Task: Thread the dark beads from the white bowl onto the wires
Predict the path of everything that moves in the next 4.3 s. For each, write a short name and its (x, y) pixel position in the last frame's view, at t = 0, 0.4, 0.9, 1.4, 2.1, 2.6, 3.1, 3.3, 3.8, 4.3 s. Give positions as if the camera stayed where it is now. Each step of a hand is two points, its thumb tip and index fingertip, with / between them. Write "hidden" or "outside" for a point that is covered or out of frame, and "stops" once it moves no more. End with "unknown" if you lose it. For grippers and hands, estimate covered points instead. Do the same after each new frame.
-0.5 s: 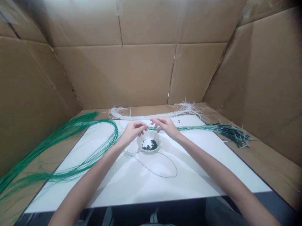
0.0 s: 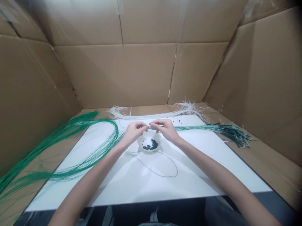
left hand: (147, 128)/(148, 131) (147, 125)/(149, 127) (147, 122)/(148, 125) (146, 122)/(148, 124) (151, 125)/(150, 125) stops
right hand: (152, 125)/(150, 126) (153, 129)/(147, 125) (153, 127)/(147, 120) (149, 133)/(142, 123) (153, 125)/(153, 124) (155, 122)/(156, 123) (155, 122)/(154, 123) (155, 122)/(153, 121) (156, 123)/(153, 120) (156, 123)/(155, 123)

